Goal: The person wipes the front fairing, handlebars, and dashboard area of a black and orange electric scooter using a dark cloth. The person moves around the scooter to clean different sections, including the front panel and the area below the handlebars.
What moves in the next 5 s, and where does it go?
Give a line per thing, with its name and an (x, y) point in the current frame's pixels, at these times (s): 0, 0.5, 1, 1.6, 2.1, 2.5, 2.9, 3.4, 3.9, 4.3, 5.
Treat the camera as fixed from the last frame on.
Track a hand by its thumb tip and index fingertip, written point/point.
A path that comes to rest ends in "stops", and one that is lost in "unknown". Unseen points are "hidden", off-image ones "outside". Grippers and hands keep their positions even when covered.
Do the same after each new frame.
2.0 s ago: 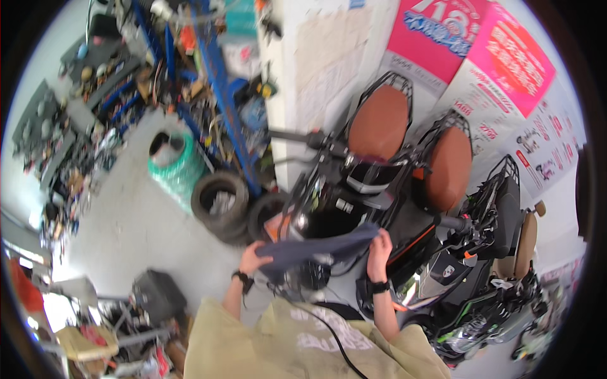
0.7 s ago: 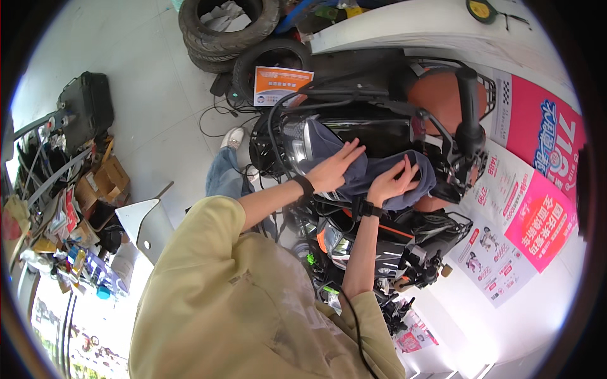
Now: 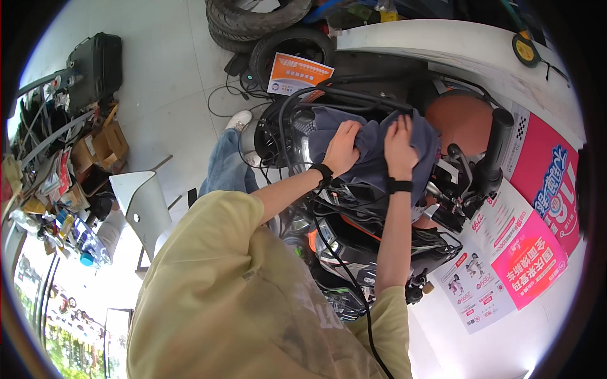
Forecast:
dark blue-gray cloth: (372, 147) (350, 142) (337, 148) (383, 147) (380, 147) (374, 145) (382, 146) (358, 136) (312, 194) (294, 247) (228, 258)
left hand: (353, 146)/(361, 127) (327, 131)/(326, 108) (291, 105)/(296, 111) (363, 119)/(380, 100) (330, 111)/(331, 106) (320, 113)/(319, 107) (359, 123)/(362, 118) (304, 108)/(305, 109) (275, 178)/(277, 177) (265, 203)/(277, 185) (134, 239)/(134, 219)
right hand: (394, 125)/(399, 120) (364, 117)/(376, 109) (355, 140)/(360, 129) (410, 151)/(422, 152) (410, 149)/(417, 156) (411, 149)/(418, 157) (412, 148)/(419, 154) (406, 152)/(421, 149) (331, 206)/(334, 197) (312, 279)/(318, 272) (279, 269)/(283, 257)

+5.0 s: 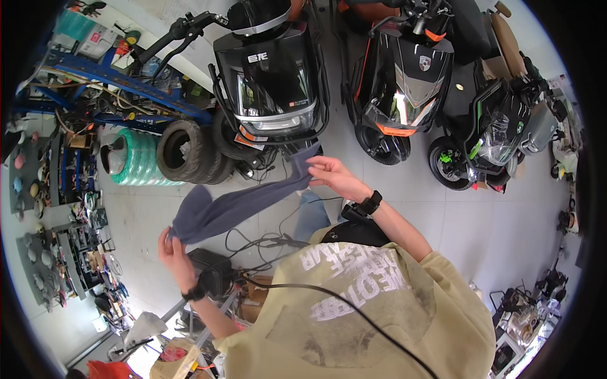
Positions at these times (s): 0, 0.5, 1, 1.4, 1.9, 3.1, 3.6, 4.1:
dark blue-gray cloth: (242, 203) (249, 176) (248, 164) (270, 163) (304, 198) (347, 127) (425, 121) (434, 63)
left hand: (178, 237)/(169, 225) (214, 181)/(214, 176) (207, 166)/(209, 163) (226, 151)/(231, 151) (278, 224)/(271, 212) (273, 158)/(275, 142) (364, 107)/(363, 103) (379, 45)/(373, 34)
right hand: (312, 169)/(304, 162) (278, 157)/(275, 155) (287, 142)/(286, 141) (318, 144)/(314, 147) (329, 179)/(329, 172) (401, 130)/(396, 114) (462, 126)/(465, 126) (475, 75)/(476, 73)

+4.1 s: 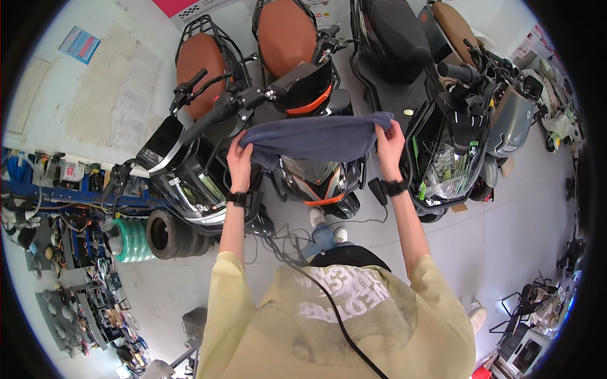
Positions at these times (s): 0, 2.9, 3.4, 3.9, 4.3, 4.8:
dark blue-gray cloth: (315, 137) hidden (319, 158) (322, 151) (322, 160) (323, 141)

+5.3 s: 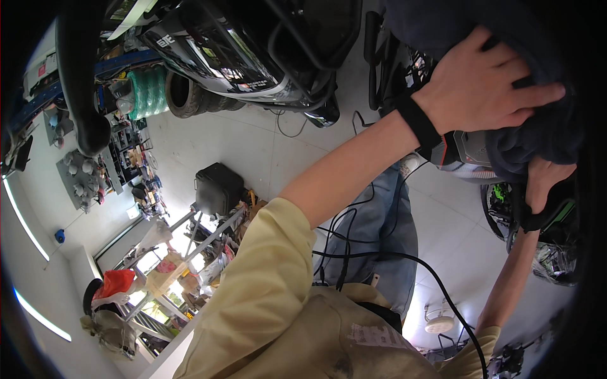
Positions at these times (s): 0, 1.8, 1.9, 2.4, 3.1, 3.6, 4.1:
dark blue-gray cloth: (536, 71) (524, 127) (516, 131) (464, 138) (516, 128) (497, 106) (480, 123)

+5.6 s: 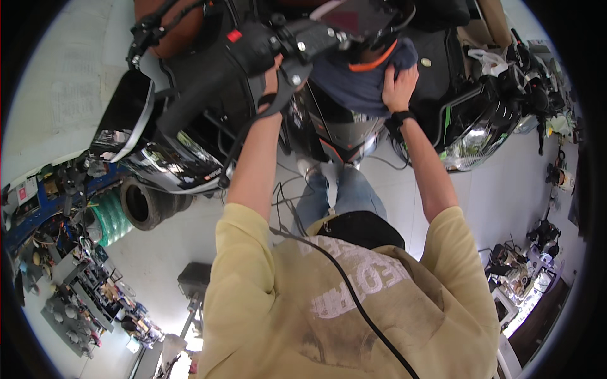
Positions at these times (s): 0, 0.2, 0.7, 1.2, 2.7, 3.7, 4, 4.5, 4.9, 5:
dark blue-gray cloth: (358, 85) (356, 85) (356, 87) (383, 58) (378, 17) (376, 15) (369, 5) (378, 21) (375, 22) (372, 17)
left hand: (303, 54)/(305, 49) (305, 64)/(302, 57) (324, 96)/(329, 78) (390, 59)/(402, 31) (372, 39)/(386, 10) (377, 31)/(370, 18) (381, 23)/(372, 12) (378, 36)/(366, 12) (372, 36)/(361, 19) (374, 31)/(364, 19)
right hand: (388, 65)/(394, 53) (388, 67)/(396, 54) (381, 68)/(389, 54) (393, 62)/(394, 51) outside outside outside outside/(376, 1) outside/(374, 7) outside/(378, 4)

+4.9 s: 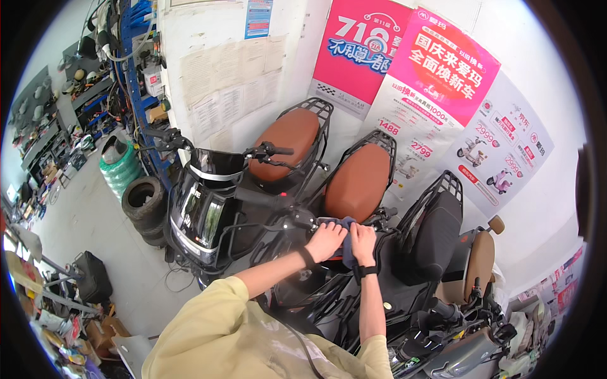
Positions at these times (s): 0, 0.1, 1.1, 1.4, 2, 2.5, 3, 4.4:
dark blue-gray cloth: (347, 239) (349, 237) (343, 238) (349, 239) (357, 235) (343, 234) (350, 241) (261, 200)
left hand: (339, 245)/(340, 233) (343, 244)/(343, 234) (336, 244)/(341, 231) (342, 243)/(343, 233) (357, 244)/(355, 237) (335, 240)/(341, 231) (329, 262)/(345, 253) (234, 203)/(232, 201)
right hand: (353, 225)/(355, 232) (357, 224)/(359, 232) (353, 226)/(352, 230) (359, 225)/(358, 232) (371, 222)/(367, 226) (357, 227)/(354, 235) (330, 266)/(349, 246) (254, 207)/(259, 188)

